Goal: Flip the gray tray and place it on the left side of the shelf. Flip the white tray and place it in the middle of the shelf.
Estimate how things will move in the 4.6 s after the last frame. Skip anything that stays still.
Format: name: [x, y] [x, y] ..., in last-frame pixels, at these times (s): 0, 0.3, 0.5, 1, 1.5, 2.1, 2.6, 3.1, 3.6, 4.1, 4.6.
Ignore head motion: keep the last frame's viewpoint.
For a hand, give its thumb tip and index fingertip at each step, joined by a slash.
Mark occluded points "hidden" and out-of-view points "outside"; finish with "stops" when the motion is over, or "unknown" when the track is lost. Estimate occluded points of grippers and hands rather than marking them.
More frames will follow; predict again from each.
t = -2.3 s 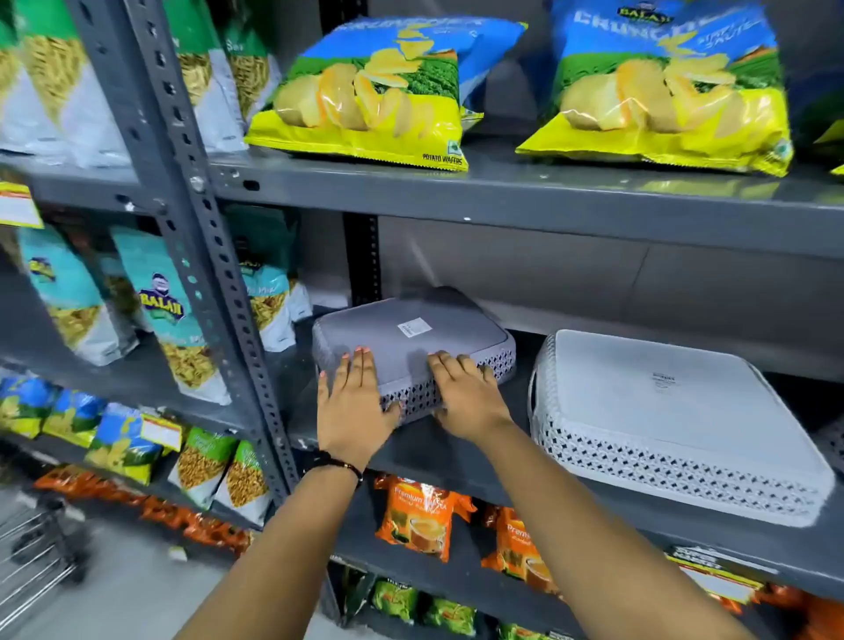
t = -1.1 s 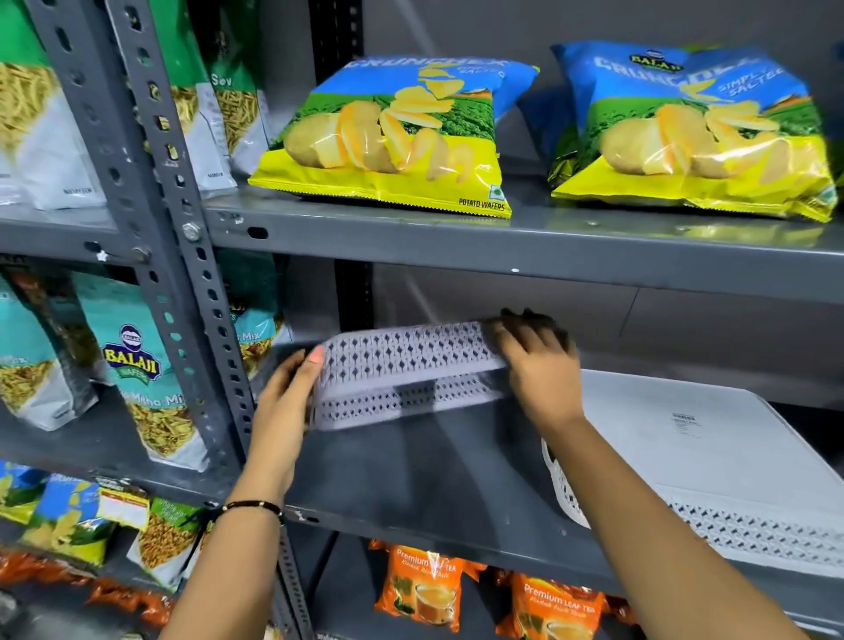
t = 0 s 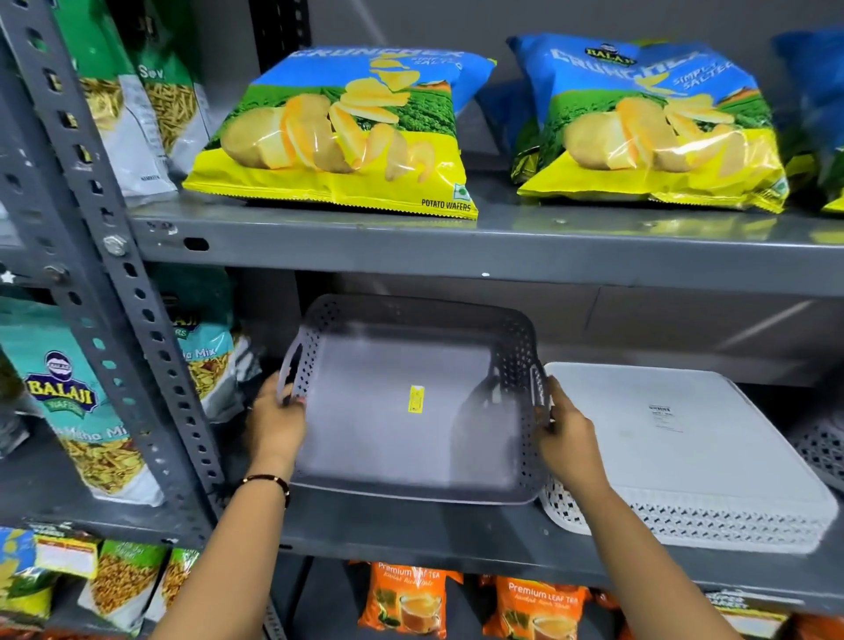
gray perforated plastic tray: [414, 399] [411, 439] stops
white perforated plastic tray: [683, 451] [683, 451] [683, 451] [683, 451] [683, 451] [677, 449] [684, 454] [749, 399] [725, 439] [705, 417] [675, 463]
left hand: [296, 399]/[289, 373] [293, 414]/[302, 401] [296, 420]/[291, 404] [298, 417]/[290, 398] [397, 338]/[403, 312] [619, 450]/[574, 407] [612, 474]/[561, 439] [626, 386]/[587, 363] [632, 449]/[590, 404] [629, 414]/[586, 372] [579, 485]/[551, 427]
right hand: [546, 424]/[542, 371] [545, 442]/[522, 409] [545, 445]/[528, 425] [544, 447]/[527, 430] [534, 417]/[527, 405] [772, 476]/[782, 427] [792, 513]/[833, 465] outside outside outside [833, 529]/[812, 471]

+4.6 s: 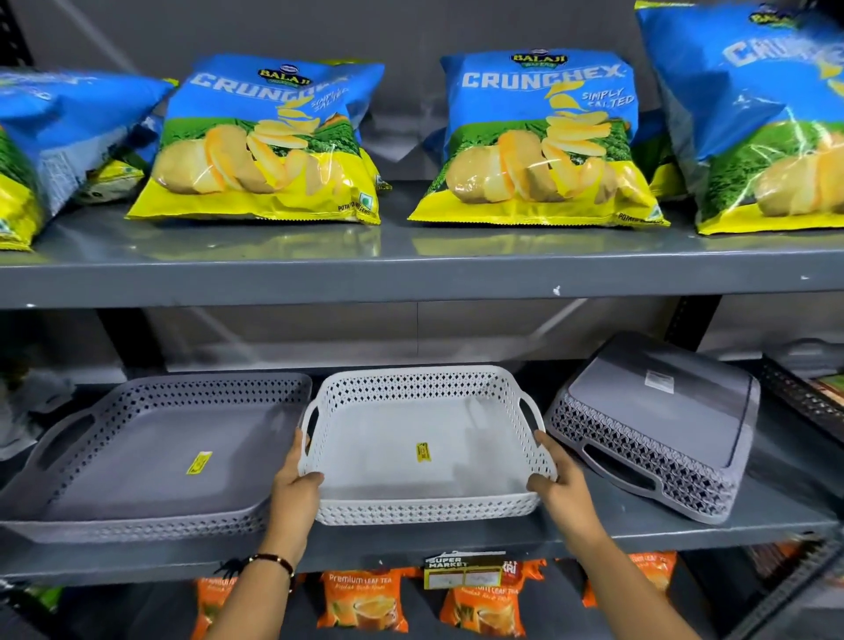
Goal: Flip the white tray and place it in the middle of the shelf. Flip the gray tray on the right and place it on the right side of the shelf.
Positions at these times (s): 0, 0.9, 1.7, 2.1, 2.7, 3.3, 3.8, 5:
gray perforated plastic tray: [657, 420] [657, 420] [657, 420] [657, 420] [608, 418] [600, 421] [619, 381] [631, 410]
left hand: [318, 479]/[305, 426] [316, 487]/[304, 470] [327, 486]/[305, 476] [548, 473]/[548, 466] [716, 482]/[631, 426] [712, 445]/[622, 411] [577, 346]/[601, 362] [599, 393]/[566, 377]
right hand: [534, 486]/[531, 437] [527, 482]/[530, 433] [546, 468]/[554, 436] [683, 514]/[678, 481] [717, 413]/[721, 396] [713, 372]/[735, 362] [843, 334]/[828, 305] [795, 414]/[826, 373]

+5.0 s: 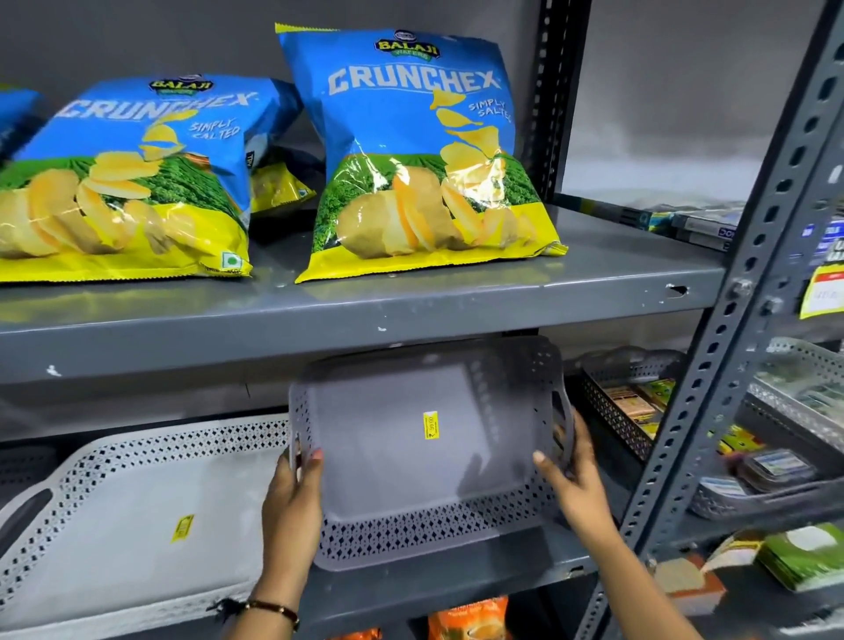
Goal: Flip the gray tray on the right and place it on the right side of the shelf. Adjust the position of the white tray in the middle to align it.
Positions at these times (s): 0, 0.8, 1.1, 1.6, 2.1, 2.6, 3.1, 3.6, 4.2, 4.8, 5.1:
white perforated plastic tray: [148, 525] [148, 525] [148, 525] [148, 525] [148, 525] [148, 525] [148, 525] [159, 527] [170, 525] stops
gray perforated plastic tray: [430, 449] [444, 473] stops
left hand: [323, 450]/[305, 431] [361, 494]/[321, 447] [365, 506]/[321, 456] [360, 510]/[315, 462] [362, 508]/[315, 464] [353, 509]/[346, 459] [90, 538]/[74, 494] [5, 543]/outside outside outside [2, 550]/[18, 493]
right hand: [531, 450]/[569, 400] [551, 488]/[555, 437] [563, 489]/[558, 438] [564, 489]/[558, 438] [559, 490]/[557, 439] [546, 465]/[538, 422] [306, 478]/[324, 420] [268, 496]/[311, 442] [297, 483]/[320, 456] [308, 482]/[318, 457] [288, 501]/[290, 442]

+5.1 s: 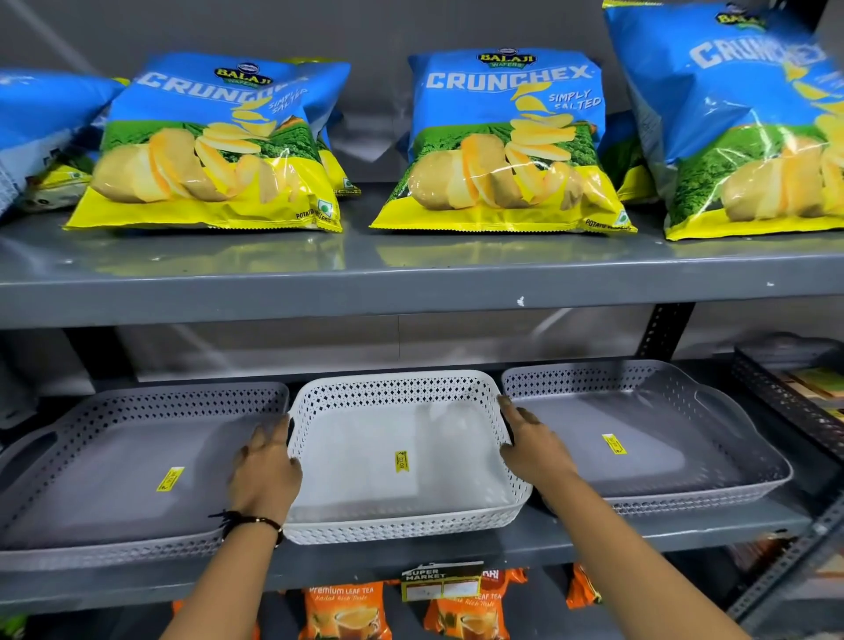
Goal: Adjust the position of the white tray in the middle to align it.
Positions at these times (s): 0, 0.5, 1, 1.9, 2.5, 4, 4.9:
left hand: [287, 460]/[285, 417] [272, 473]/[284, 434] [271, 477]/[283, 435] [269, 483]/[283, 444] [271, 478]/[283, 433] [272, 485]/[286, 444] [272, 486]/[287, 441]
right hand: [511, 444]/[500, 393] [525, 454]/[505, 411] [526, 457]/[506, 412] [534, 469]/[512, 420] [530, 463]/[510, 416] [534, 469]/[513, 422] [534, 470]/[513, 420]

